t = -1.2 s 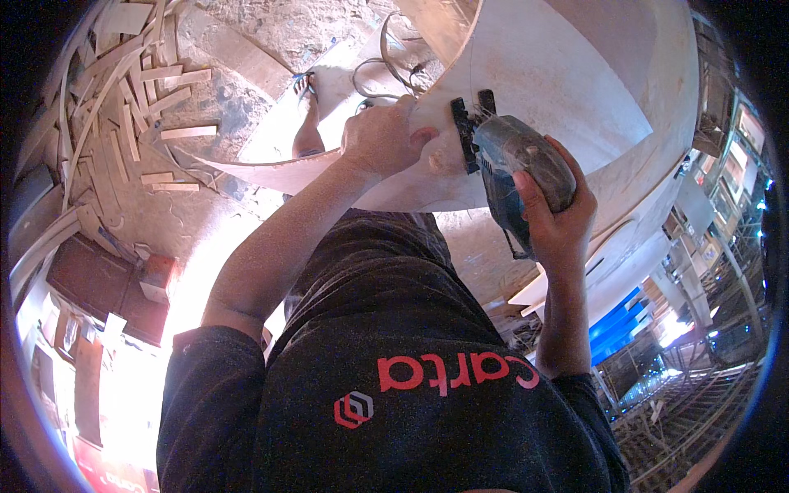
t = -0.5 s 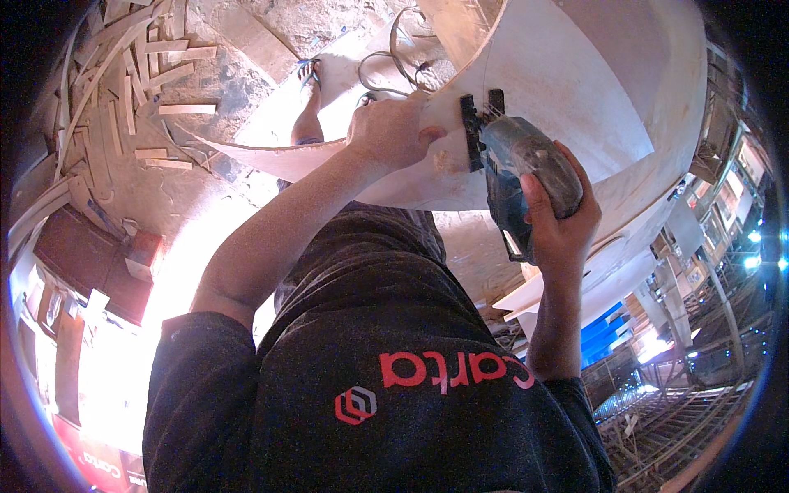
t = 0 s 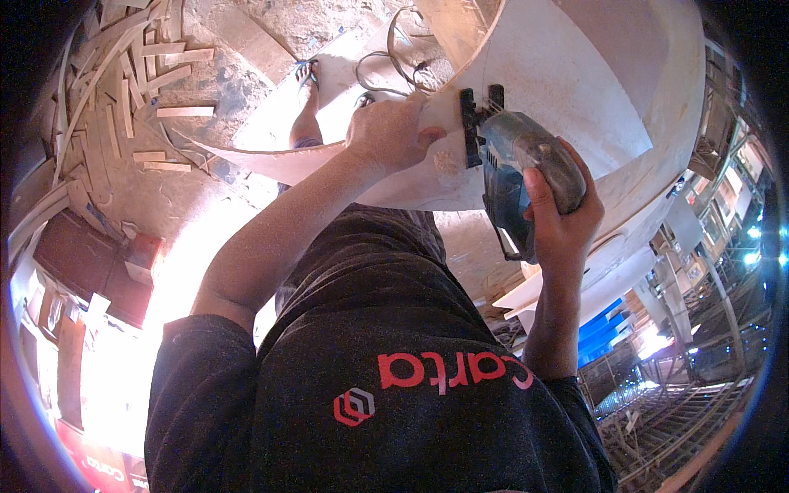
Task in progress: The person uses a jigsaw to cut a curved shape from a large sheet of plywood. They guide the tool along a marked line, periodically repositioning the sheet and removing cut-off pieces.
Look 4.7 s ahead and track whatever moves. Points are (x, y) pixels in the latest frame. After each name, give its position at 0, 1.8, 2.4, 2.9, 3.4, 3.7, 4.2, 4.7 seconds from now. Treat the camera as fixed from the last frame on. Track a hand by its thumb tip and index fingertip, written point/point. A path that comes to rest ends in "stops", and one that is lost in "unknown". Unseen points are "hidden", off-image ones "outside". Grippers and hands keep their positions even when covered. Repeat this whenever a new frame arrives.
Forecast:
teal corded jigsaw: (523, 169) (531, 155) (531, 139) (531, 135) (520, 101) (513, 80) (508, 83) (521, 96)
large two-tone plywood sheet: (561, 89) (572, 66) (571, 56) (578, 53) (579, 68) (580, 58) (576, 58) (562, 59)
left hand: (447, 133)/(416, 108) (446, 143)/(420, 124) (448, 138)/(422, 115) (446, 139)/(418, 120) (424, 125)/(401, 105) (408, 108)/(390, 91) (412, 113)/(400, 96) (406, 109)/(401, 95)
right hand: (529, 171)/(553, 145) (544, 151)/(566, 131) (547, 132)/(567, 115) (547, 126)/(565, 113) (518, 100)/(543, 91) (503, 79)/(529, 72) (491, 82)/(520, 74) (507, 123)/(516, 109)

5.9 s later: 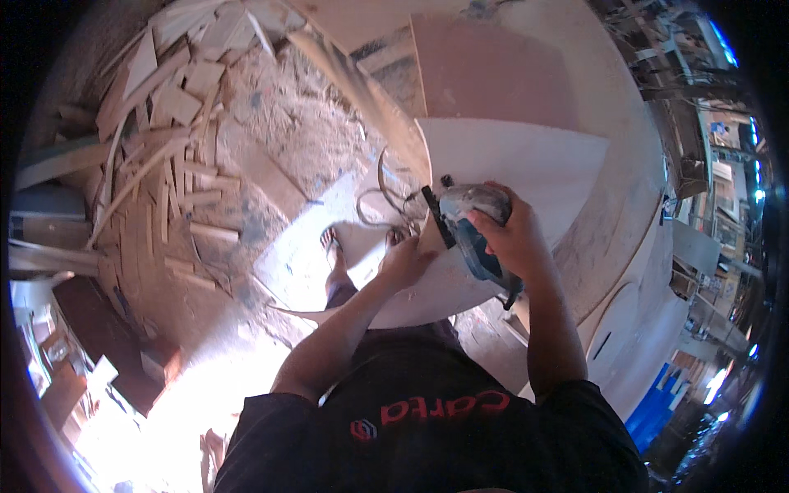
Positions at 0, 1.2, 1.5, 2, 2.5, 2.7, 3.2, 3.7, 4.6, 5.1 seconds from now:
teal corded jigsaw: (475, 228) (492, 238) (489, 235) (489, 232) (489, 230) (488, 228) (486, 226) (485, 221) (483, 215) (483, 211)
large two-tone plywood sheet: (512, 136) (460, 150) (459, 150) (459, 148) (456, 146) (455, 146) (454, 143) (453, 141) (452, 135) (453, 134)
left hand: (433, 255)/(420, 244) (465, 283)/(447, 266) stops
right hand: (473, 213)/(486, 190) (498, 234)/(508, 204) (496, 232)/(506, 202) (494, 229)/(506, 199) (494, 224)/(507, 196) (493, 221)/(505, 194) (491, 216)/(506, 191) (490, 210)/(506, 187) (488, 206)/(505, 183) (487, 202)/(505, 178)

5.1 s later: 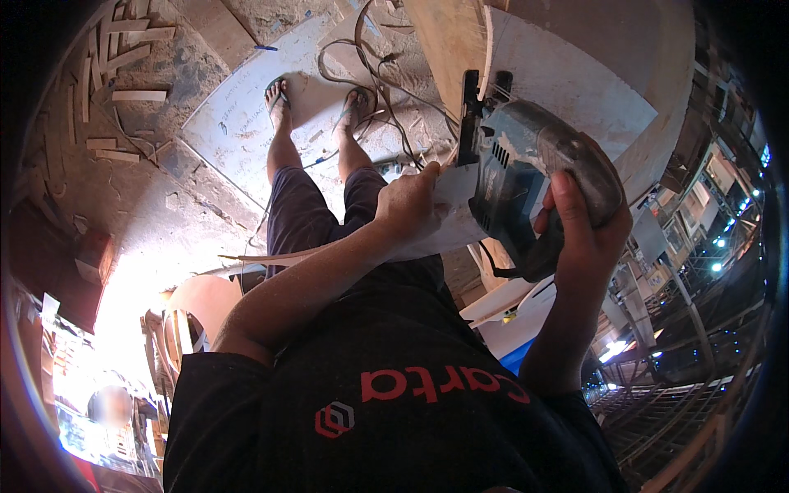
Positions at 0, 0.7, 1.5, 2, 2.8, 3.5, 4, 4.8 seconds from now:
teal corded jigsaw: (535, 173) (537, 167) (538, 162) (539, 148) (604, 241) (571, 331) (556, 319) (548, 296)
large two-tone plywood sheet: (571, 64) (574, 60) (574, 58) (598, 61) (605, 90) (605, 90) (605, 90) (566, 59)
curved pointed plywood offcut: hidden hidden hidden (402, 224) (194, 200) outside stops
left hand: (444, 210)/(434, 177) (444, 208)/(436, 176) (448, 210)/(437, 172) (432, 198)/(417, 167) (162, 183)/(159, 156) outside (371, 71)/(354, 73) (416, 23)/(403, 20)
right hand: (556, 175)/(577, 141) (561, 170)/(578, 135) (575, 157)/(578, 137) (569, 134)/(577, 110) (658, 276)/(651, 250) (609, 365)/(608, 345) (586, 343)/(588, 324) (571, 311)/(571, 301)

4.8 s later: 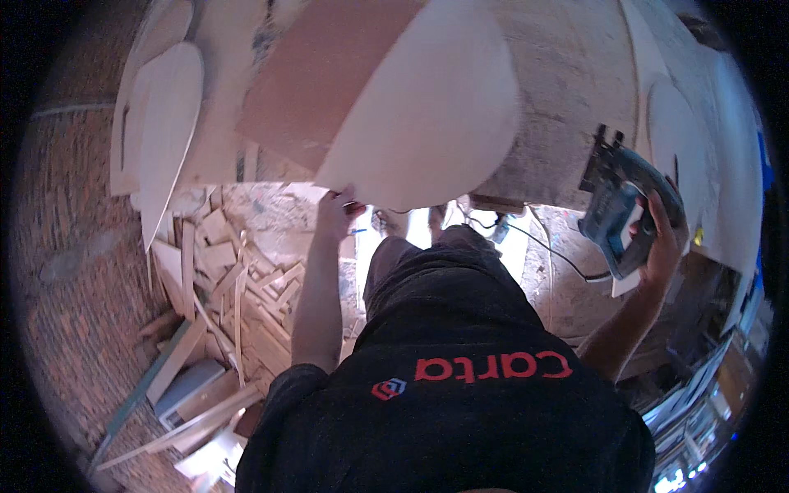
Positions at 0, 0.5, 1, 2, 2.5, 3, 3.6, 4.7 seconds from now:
teal corded jigsaw: (623, 207) (589, 208) (513, 233) (471, 235) (466, 234) (465, 232) (461, 233) (452, 232)
large two-tone plywood sheet: (388, 92) (416, 123) (432, 122) (469, 108) stops
left hand: (349, 185)/(352, 185) (397, 223)/(392, 230) (311, 112)/(277, 104) (325, 111)/(292, 110) (325, 108)/(289, 108) (325, 109)/(293, 109) stops
right hand: (653, 193)/(659, 179) (629, 198)/(635, 170) (532, 247)/(546, 190) (476, 241)/(471, 195) (469, 239)/(464, 197) (464, 235)/(463, 195) (457, 235)/(461, 195) (450, 235)/(451, 195)

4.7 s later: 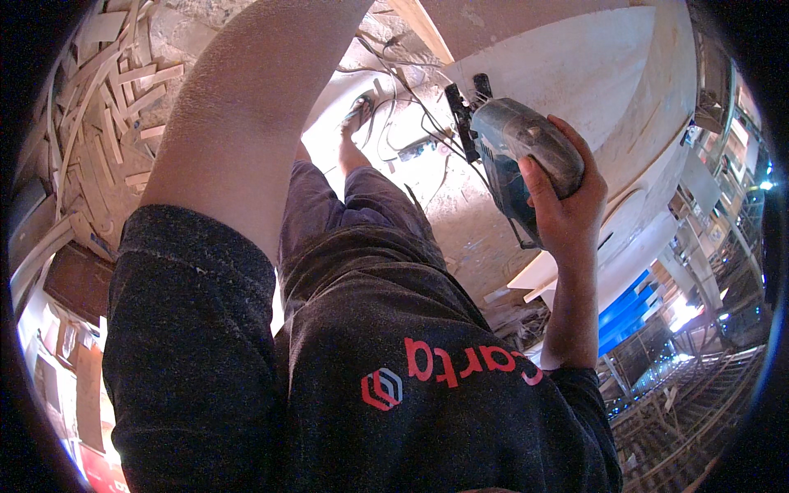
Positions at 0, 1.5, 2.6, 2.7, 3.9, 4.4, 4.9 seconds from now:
teal corded jigsaw: (518, 157) (517, 146) (520, 147) (520, 147) (516, 127) (517, 124) (521, 143)
large two-tone plywood sheet: (545, 53) (544, 44) (548, 43) (548, 43) (546, 34) (547, 32) (546, 42)
right hand: (524, 160)/(547, 124) (524, 147)/(544, 114) (526, 147)/(548, 115) (526, 145)/(548, 114) (528, 120)/(547, 92) (530, 113)/(547, 86) (530, 138)/(550, 106)

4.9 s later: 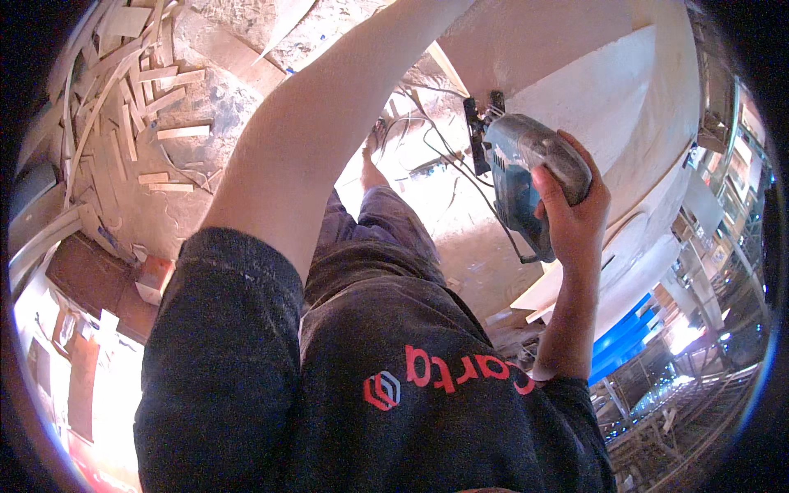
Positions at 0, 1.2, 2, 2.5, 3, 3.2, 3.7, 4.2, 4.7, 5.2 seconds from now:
teal corded jigsaw: (529, 170) (532, 183) (532, 179) (531, 176) (532, 172) (531, 169) (518, 162) (547, 189) stops
large two-tone plywood sheet: (555, 74) (559, 83) (559, 82) (559, 83) (559, 79) (558, 63) (542, 48) (532, 73) (538, 87) (543, 84)
left hand: outside outside outside outside outside outside outside (415, 45)/(389, 39) (443, 39)/(412, 22) (447, 35)/(418, 29)
right hand: (537, 166)/(557, 136) (540, 184)/(558, 154) (539, 178)/(558, 149) (540, 174)/(559, 146) (539, 168)/(560, 142) (537, 170)/(555, 142) (525, 165)/(545, 134) (548, 210)/(563, 171) (549, 204)/(564, 168) (551, 195)/(565, 165)

